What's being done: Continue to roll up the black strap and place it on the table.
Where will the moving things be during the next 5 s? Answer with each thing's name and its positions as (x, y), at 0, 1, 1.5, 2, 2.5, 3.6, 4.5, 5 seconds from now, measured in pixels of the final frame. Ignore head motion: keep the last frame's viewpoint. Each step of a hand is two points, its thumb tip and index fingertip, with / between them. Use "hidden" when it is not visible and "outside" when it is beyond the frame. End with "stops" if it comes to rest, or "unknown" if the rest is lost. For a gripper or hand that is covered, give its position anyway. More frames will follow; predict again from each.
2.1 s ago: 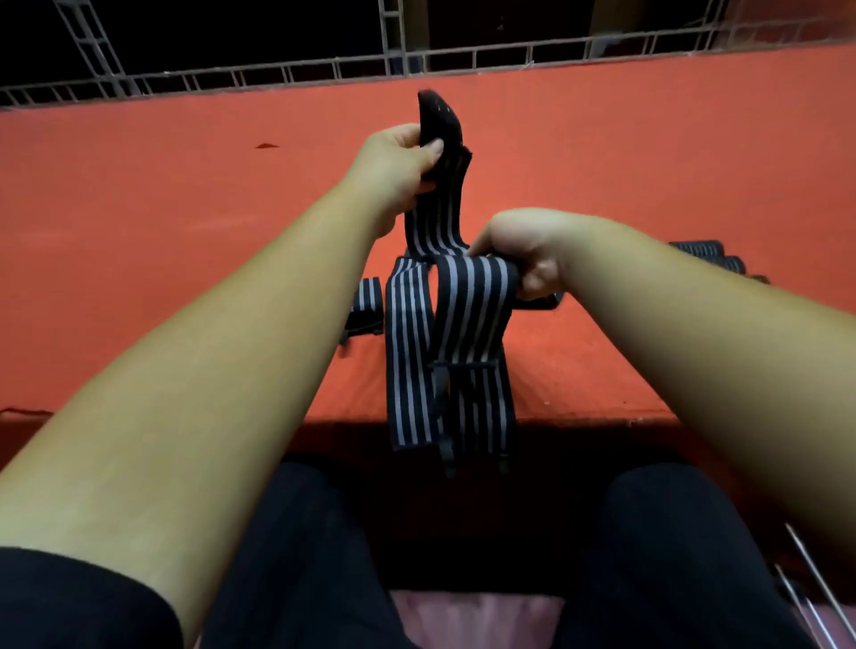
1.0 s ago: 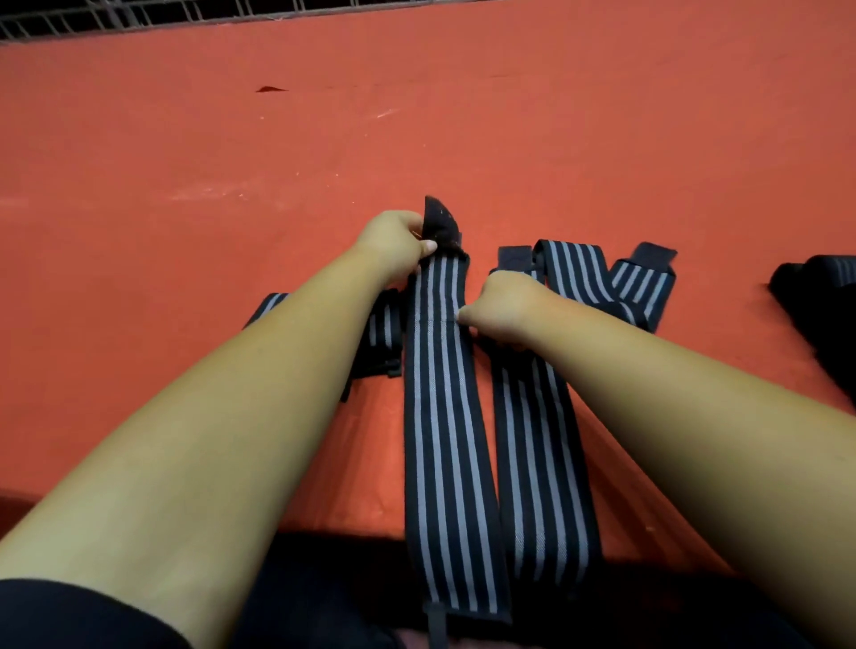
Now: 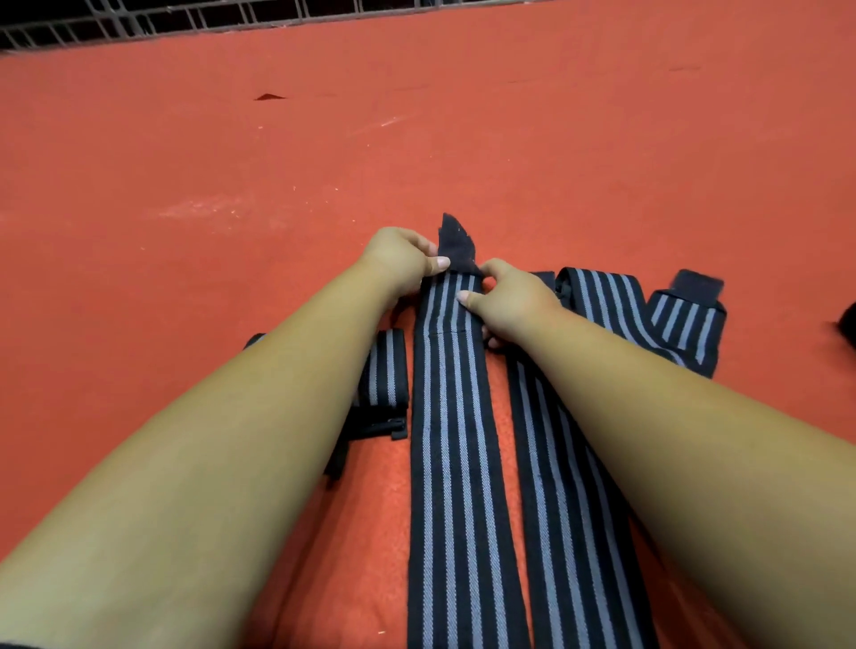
black grey-striped strap pair: (457, 448) (576, 616) hidden hidden hidden hidden (718, 369) (721, 377)

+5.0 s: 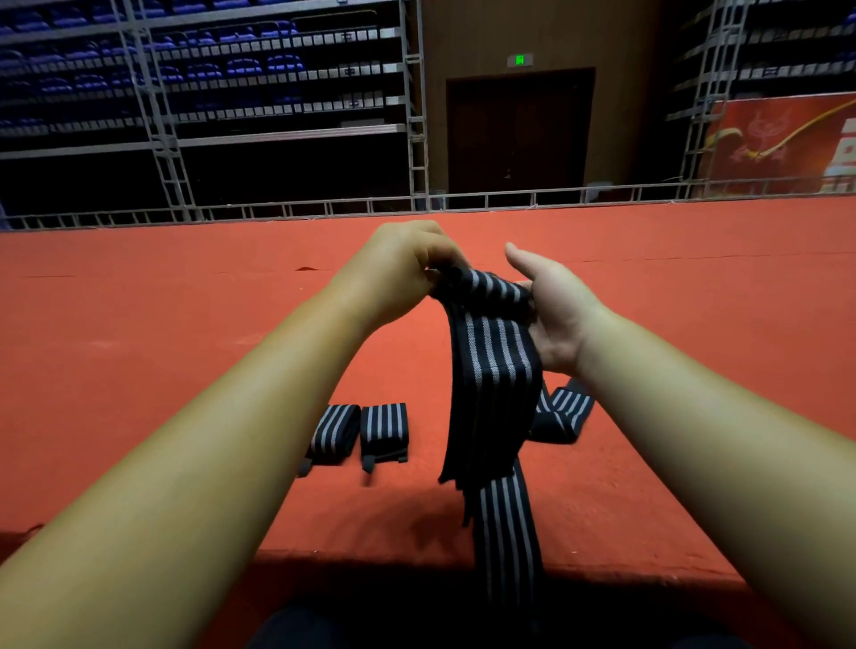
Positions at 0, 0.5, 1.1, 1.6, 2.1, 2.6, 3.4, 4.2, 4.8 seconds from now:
black grey-striped strap pair: (492, 361) (486, 360) (471, 346) (467, 344) (468, 341) (465, 316) (396, 372) (258, 452) (262, 447)
left hand: (430, 281)/(462, 271) (447, 258)/(487, 292) (459, 294)/(463, 273) (433, 281)/(452, 288) (459, 302)/(466, 287) (453, 319)/(449, 286) (373, 368)/(378, 372) (235, 446)/(246, 454) (242, 436)/(223, 438)
right hand: (500, 251)/(461, 295) (488, 273)/(489, 240) (503, 247)/(458, 293) (476, 294)/(462, 297) (483, 305)/(460, 286) (500, 270)/(453, 321) (402, 371)/(392, 373) (264, 449)/(271, 449) (304, 432)/(300, 416)

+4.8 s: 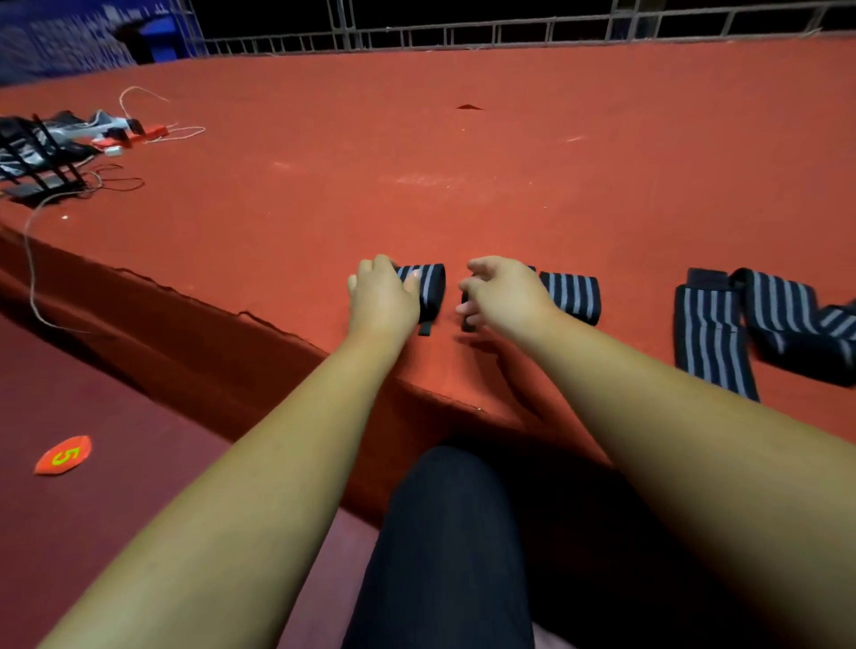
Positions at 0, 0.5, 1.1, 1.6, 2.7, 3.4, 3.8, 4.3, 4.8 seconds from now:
black grey-striped strap: (796, 328) (796, 328) (791, 341) (827, 350) (769, 463) (796, 425) (809, 408) (705, 397) (682, 416)
left hand: (411, 273)/(391, 271) (675, 301)/(693, 302) (801, 339)/(795, 343) (855, 351)/outside (839, 339)/(822, 342) (850, 357)/outside (850, 462)/(846, 469) (731, 413)/(729, 422) (699, 346)/(684, 355)
right hand: (477, 284)/(472, 266) (725, 307)/(693, 294) (827, 373)/(818, 371) outside outside outside outside (851, 281)/(841, 267) (733, 290)/(729, 279)

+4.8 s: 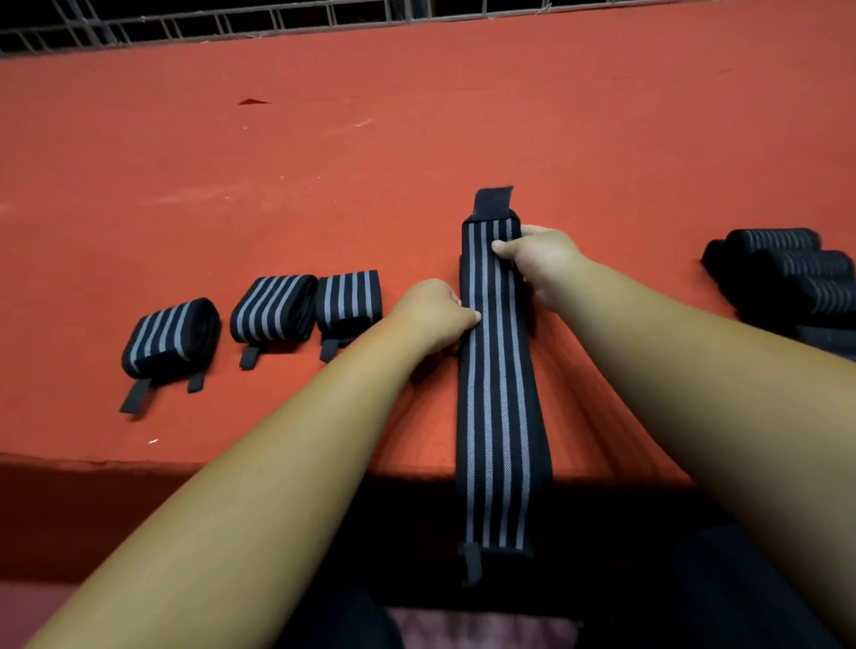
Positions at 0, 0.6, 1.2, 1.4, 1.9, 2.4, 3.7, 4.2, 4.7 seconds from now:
black grey-striped strap: (496, 375) (499, 389) (499, 386) (497, 383) (493, 366) (504, 303) (536, 125) (565, 108) (503, 148)
black grey-striped strap: hidden hidden hidden hidden (490, 373) (499, 304) (533, 128) (558, 116) (499, 155)
left hand: (476, 313)/(465, 326) (470, 256)/(466, 245) (465, 250)/(465, 247) (466, 259)/(466, 249) (475, 223)/(475, 225) (494, 82)/(496, 68) outside outside outside
right hand: (493, 252)/(489, 242) (485, 256)/(497, 246) (485, 247)/(507, 250) (489, 252)/(506, 255) (492, 238)/(504, 238) (554, 96)/(520, 74) outside outside outside

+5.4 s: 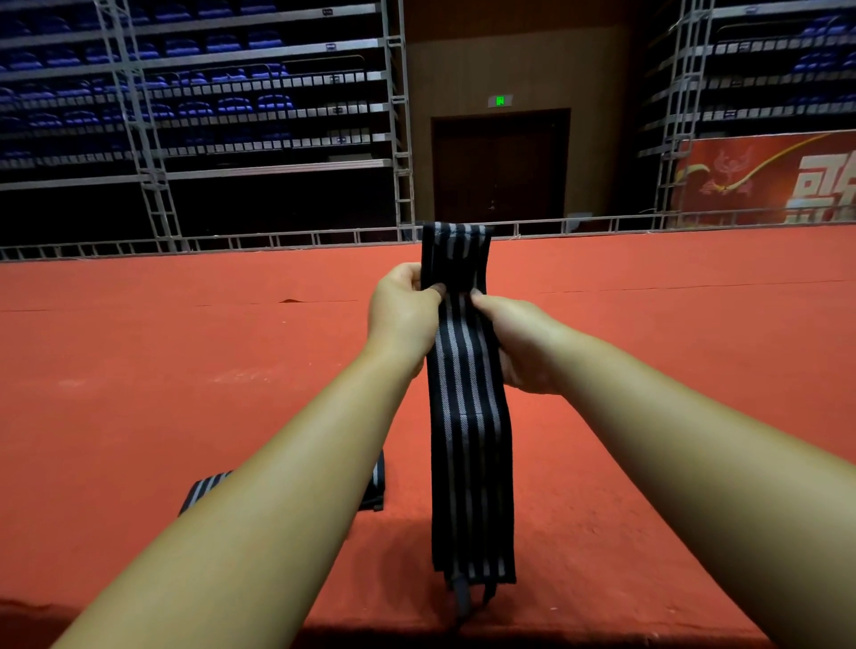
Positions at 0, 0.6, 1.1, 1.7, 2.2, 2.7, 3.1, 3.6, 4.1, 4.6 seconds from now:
black grey-striped strap: (468, 395) (484, 405) (466, 374) (473, 384) (469, 378) (475, 380) (468, 367) (461, 359) (455, 350) (440, 371)
black grey-striped strap: (468, 395) (476, 405) (466, 374) (473, 384) (469, 378) (475, 380) (468, 367) (461, 359) (455, 350) (440, 371)
left hand: (436, 290)/(444, 278) (430, 316)/(444, 303) (425, 283)/(463, 309) (463, 314)/(465, 316) (443, 344)/(458, 309) (431, 342)/(444, 329) (449, 309)/(475, 324) (450, 344)/(448, 326) (423, 370)/(444, 330) (425, 368)/(430, 369)
right hand: (469, 294)/(445, 321) (491, 269)/(439, 321) (468, 302)/(473, 272) (466, 310)/(464, 301) (496, 295)/(458, 363) (476, 326)/(464, 334) (475, 329)/(458, 313) (467, 329)/(452, 343) (475, 315)/(458, 348) (454, 375)/(447, 368)

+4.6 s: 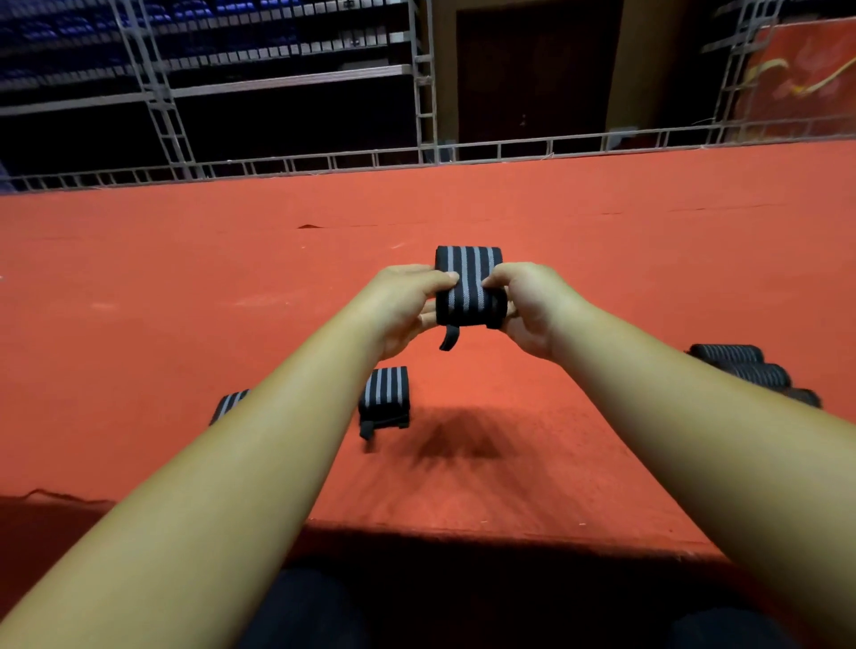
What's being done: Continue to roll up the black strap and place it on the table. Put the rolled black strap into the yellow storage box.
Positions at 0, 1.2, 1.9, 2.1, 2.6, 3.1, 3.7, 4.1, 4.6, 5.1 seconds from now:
black grey-striped strap: (469, 285) (457, 365) (758, 111) outside outside hidden outside outside outside outside
black grey-striped strap: (469, 285) (457, 365) (758, 111) outside outside hidden outside outside outside outside
rolled black grey-striped strap: (385, 396) (403, 355) (647, 80) (773, 43) outside outside outside outside outside outside
left hand: (452, 281)/(458, 283) (402, 373)/(402, 353) (641, 105)/(629, 123) (766, 68)/(755, 87) outside outside outside outside outside outside
right hand: (485, 289)/(476, 282) (450, 356)/(456, 360) (753, 94)/(754, 105) outside outside unknown

